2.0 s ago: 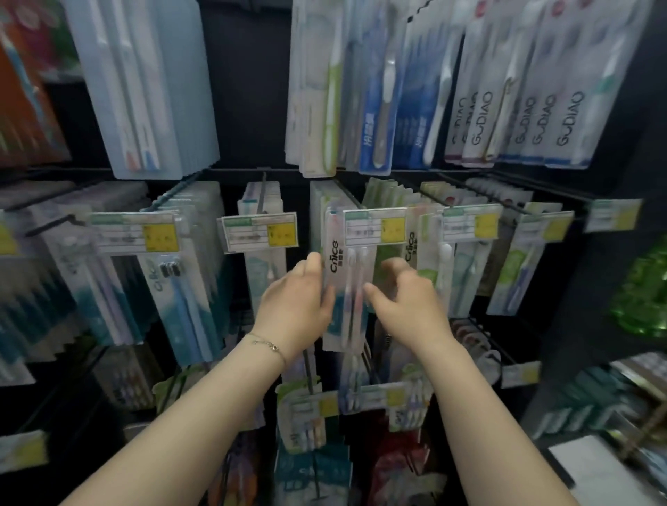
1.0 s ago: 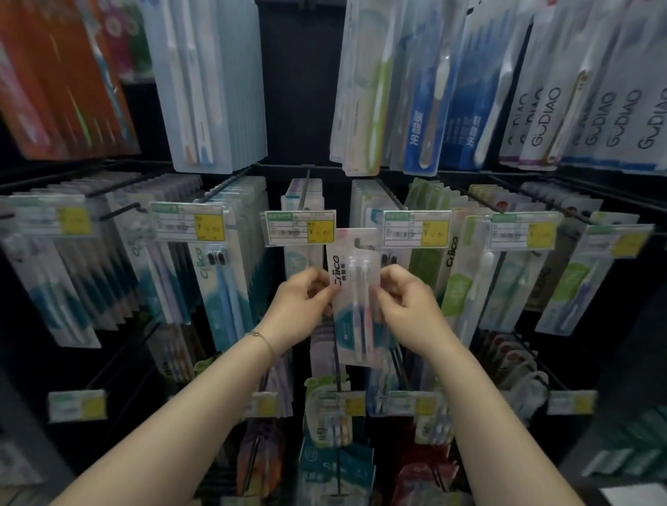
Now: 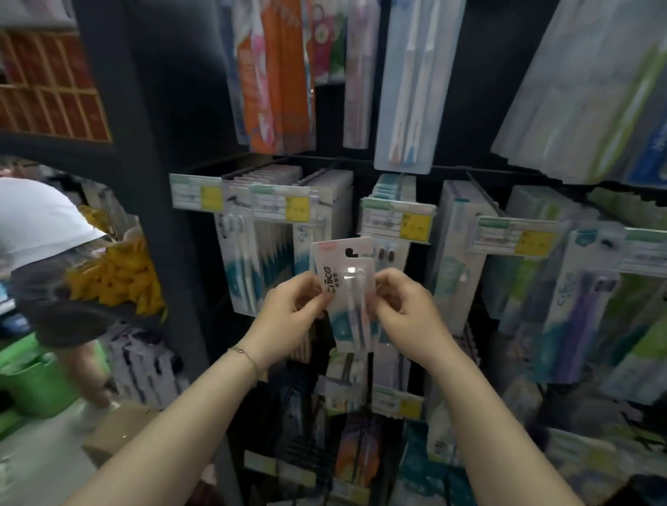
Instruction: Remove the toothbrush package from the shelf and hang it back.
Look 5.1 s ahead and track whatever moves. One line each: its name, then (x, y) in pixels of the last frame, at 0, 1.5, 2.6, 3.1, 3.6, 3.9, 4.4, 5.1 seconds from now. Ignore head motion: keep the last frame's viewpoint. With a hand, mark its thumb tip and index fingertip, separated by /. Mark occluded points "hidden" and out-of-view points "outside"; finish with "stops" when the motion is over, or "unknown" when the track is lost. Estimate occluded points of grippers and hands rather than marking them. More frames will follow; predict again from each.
Cnice twin toothbrush pack, pink and pale blue: (349, 295) (261, 263) (232, 257) stops
single toothbrush pack with teal label: (459, 266) (459, 266) (459, 266) (458, 273) (458, 279) (460, 277) (443, 308) (372, 300)
left hand: (330, 291)/(334, 289) (238, 246)/(244, 247) (346, 279)/(341, 277) (446, 286)/(446, 267) (449, 262)/(440, 262) (451, 256)/(441, 254) (433, 303)/(438, 290) (359, 291)/(361, 276)
right hand: (367, 290)/(363, 291) (273, 234)/(264, 230) (349, 265)/(350, 268) (471, 271)/(471, 268) (473, 262)/(463, 265) (470, 259)/(462, 246) (450, 304)/(456, 301) (374, 285)/(379, 289)

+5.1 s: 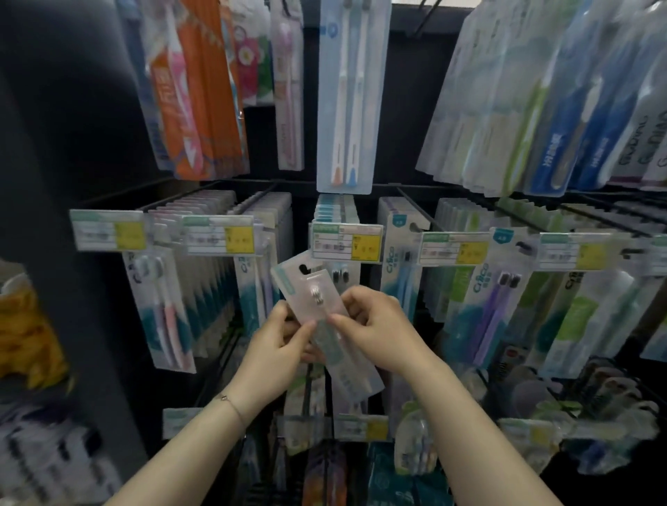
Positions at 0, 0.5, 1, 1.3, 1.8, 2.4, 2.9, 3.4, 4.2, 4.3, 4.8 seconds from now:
single toothbrush pack with teal label: (328, 326) (263, 333) (290, 325) (341, 333) (425, 335) (505, 321) (513, 313) (504, 292) stops
Cnice twin toothbrush pack, purple: (492, 303) (492, 303) (492, 303) (492, 303) (492, 303) (492, 303) (492, 303) (487, 293) (452, 318) (446, 324) (395, 336)
left hand: (314, 318)/(314, 302) (245, 319)/(244, 320) (276, 317)/(276, 313) (330, 319)/(332, 311) (419, 321)/(422, 302) (493, 299)/(493, 298) (473, 261)/(475, 263) (480, 254)/(477, 265) (427, 276)/(431, 282) (422, 282)/(420, 294) (370, 293)/(370, 306)
right hand: (330, 310)/(334, 314) (261, 313)/(271, 315) (290, 310)/(302, 317) (345, 311)/(353, 319) (432, 311)/(440, 320) (512, 291)/(517, 302) (528, 292)/(528, 301) (541, 296)/(539, 297) (490, 296)/(491, 288) (473, 295)/(474, 272) (410, 303)/(399, 322)

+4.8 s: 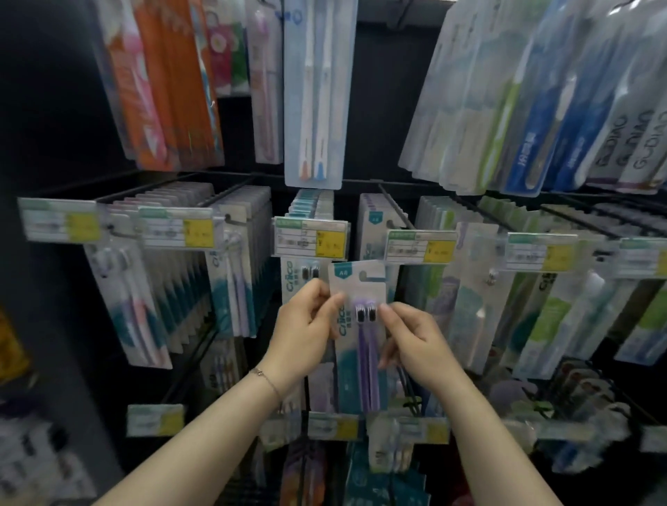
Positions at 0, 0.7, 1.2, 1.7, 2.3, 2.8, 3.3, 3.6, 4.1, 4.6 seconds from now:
Cnice twin toothbrush pack, purple: (361, 336) (318, 312) (310, 304) (304, 294) (304, 294) (304, 294) (304, 294) (304, 294) (304, 294) hidden
Cnice twin toothbrush pack, blue: (375, 245) (375, 245) (375, 245) (375, 245) (381, 274) (391, 282) (392, 312) (386, 322) (352, 345) (326, 318)
left hand: (340, 291)/(340, 304) (299, 284)/(307, 279) (297, 273)/(286, 276) (343, 318)/(333, 321) (382, 276)/(375, 262) (371, 262)/(367, 254) (377, 280)/(373, 284) (373, 286)/(369, 299) (331, 328)/(335, 324) (297, 284)/(288, 291)
right hand: (381, 302)/(371, 321) (334, 256)/(330, 277) (338, 271)/(331, 293) (376, 283)/(373, 290) (395, 275)/(386, 274) (401, 262)/(396, 265) (398, 287)/(401, 280) (393, 291)/(398, 290) (354, 328)/(356, 317) (323, 282)/(329, 273)

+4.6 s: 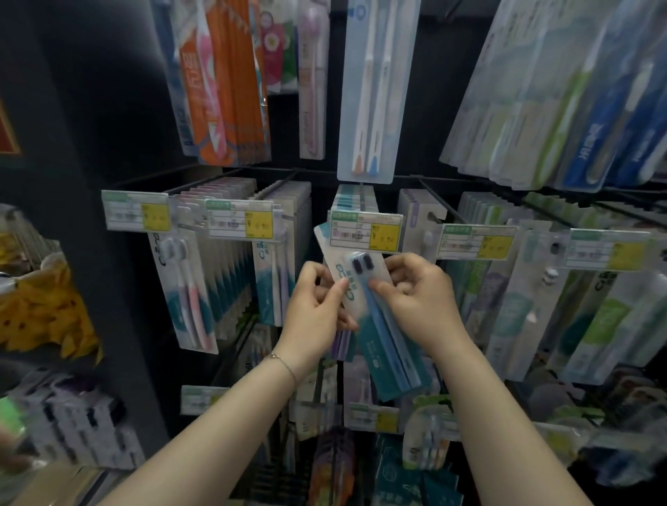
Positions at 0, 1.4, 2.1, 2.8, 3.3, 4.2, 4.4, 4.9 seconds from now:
Cnice twin toothbrush pack, blue: (373, 311) (350, 305) stops
single toothbrush pack with lilac label: (482, 287) (482, 287) (483, 281) (485, 274) (487, 282) (441, 313) (439, 313) (444, 299)
left hand: (344, 276)/(335, 283) (414, 330)/(408, 323) (472, 316)/(468, 308) (483, 270)/(480, 261) (486, 257)/(485, 265) (420, 292)/(428, 306) (414, 287)/(422, 298) (421, 269)/(423, 273)
right hand: (370, 275)/(377, 267) (425, 308)/(428, 307) (564, 317)/(562, 317) (545, 279)/(528, 265) (539, 274)/(530, 263) (481, 311)/(475, 283) (449, 298)/(441, 295) (456, 269)/(452, 287)

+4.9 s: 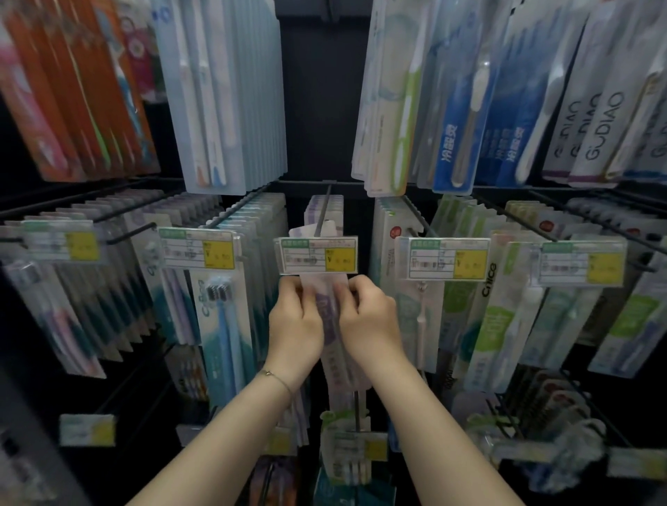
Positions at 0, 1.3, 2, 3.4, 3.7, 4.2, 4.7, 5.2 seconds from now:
single toothbrush pack with lilac label: (329, 313) (319, 297) stops
pink Gudiao toothbrush pack with red dot: (390, 266) (387, 265) (387, 256) (389, 280) (380, 308) (371, 356) (525, 392) (637, 368)
left hand: (307, 282)/(311, 285) (385, 292)/(387, 273) (382, 281)/(385, 277) (388, 293)/(388, 302) (374, 320)/(369, 336) (353, 374)/(352, 388) (494, 402)/(486, 409) (608, 371)/(608, 369)
right hand: (341, 281)/(339, 300) (422, 289)/(404, 276) (422, 273)/(418, 266) (416, 270)/(404, 267) (443, 297)/(432, 289) (445, 336)/(440, 335) (522, 393)/(517, 391) (632, 363)/(629, 357)

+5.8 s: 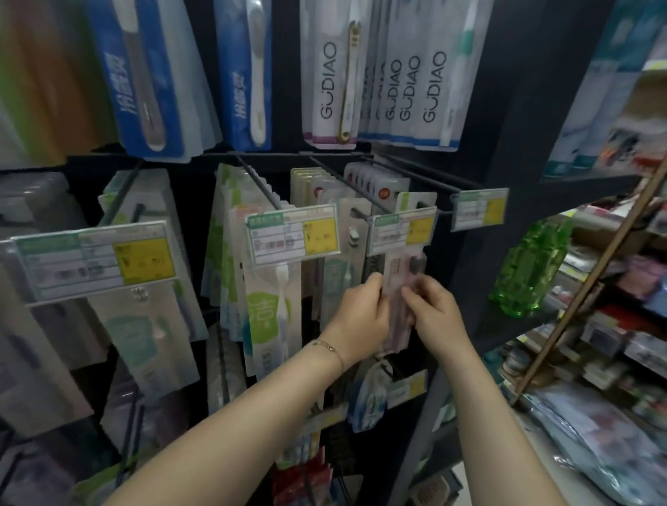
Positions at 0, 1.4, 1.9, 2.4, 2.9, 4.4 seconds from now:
pink Gudiao toothbrush pack with red dot: (399, 290) (417, 261) (422, 258) (414, 253) (402, 253) (402, 253)
purple toothbrush pack with green label: (415, 214) (399, 225) (398, 236) (392, 273) (356, 309) (307, 312)
left hand: (389, 294)/(387, 299) (386, 256)/(383, 252) (391, 285)/(391, 288) (375, 257)/(374, 265) (343, 285)/(338, 298) (272, 282)/(284, 272)
right hand: (403, 286)/(396, 285) (420, 257)/(420, 257) (397, 267)/(423, 254) (394, 256)/(432, 227) (384, 269)/(371, 283) (309, 249)/(299, 255)

